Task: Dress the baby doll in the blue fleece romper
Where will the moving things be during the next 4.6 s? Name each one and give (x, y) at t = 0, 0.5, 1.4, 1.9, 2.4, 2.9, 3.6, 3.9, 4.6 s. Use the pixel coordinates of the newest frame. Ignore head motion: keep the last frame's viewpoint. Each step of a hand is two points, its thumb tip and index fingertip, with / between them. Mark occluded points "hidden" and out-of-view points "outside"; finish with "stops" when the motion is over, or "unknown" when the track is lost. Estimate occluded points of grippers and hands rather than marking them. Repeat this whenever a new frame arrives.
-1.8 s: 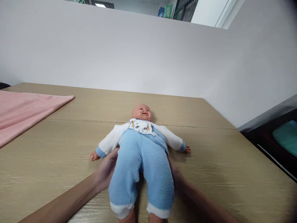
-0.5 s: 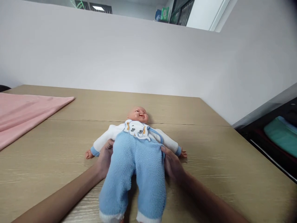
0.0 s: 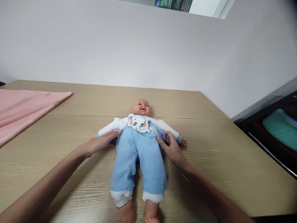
baby doll: (139, 134) (141, 133) (144, 130) (144, 131) (145, 133) (145, 133) stops
blue fleece romper: (138, 154) (140, 151) (143, 147) (145, 149) (147, 151) stops
left hand: (124, 132)/(125, 134) (134, 129)/(125, 128) (171, 130)/(171, 129) (167, 119)/(164, 118) (158, 115)/(158, 114) (158, 115)/(160, 115) (161, 120)/(160, 117) (168, 133)/(164, 130) (162, 124)/(164, 120)
right hand: (157, 136)/(159, 135) (175, 125)/(177, 125) (168, 131)/(176, 120) (167, 127)/(165, 122) unknown

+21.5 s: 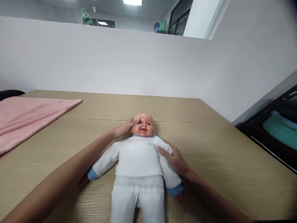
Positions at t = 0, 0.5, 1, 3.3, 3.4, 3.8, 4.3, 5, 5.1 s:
baby doll: (139, 173) (141, 149) (138, 137) (140, 134) stops
left hand: (141, 118)/(147, 123) (142, 110)/(146, 113) (139, 104)/(144, 108) (131, 219)/(121, 209) outside outside outside outside/(140, 214) outside/(140, 221)
right hand: (157, 147)/(155, 142) (164, 141)/(164, 131) (165, 142)/(165, 130) (187, 213)/(179, 194) unknown

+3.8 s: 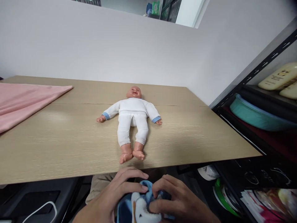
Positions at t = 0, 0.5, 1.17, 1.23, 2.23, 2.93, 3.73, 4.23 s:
blue fleece romper: (141, 206) (141, 191) (135, 185) (136, 189) (135, 177) (135, 172) (134, 165) (134, 157)
left hand: outside/(145, 197) (127, 185)/(132, 187) (129, 163)/(134, 155) (131, 170)/(133, 160) (120, 175)/(130, 175) (128, 194)/(136, 160) (119, 158)/(120, 154) (119, 154)/(119, 143)
right hand: (155, 214)/(152, 212) (157, 188)/(153, 180) (141, 212)/(145, 182) (141, 201)/(142, 181) (148, 207)/(127, 187) (131, 166)/(128, 148) (135, 154)/(132, 153) (136, 153)/(128, 144)

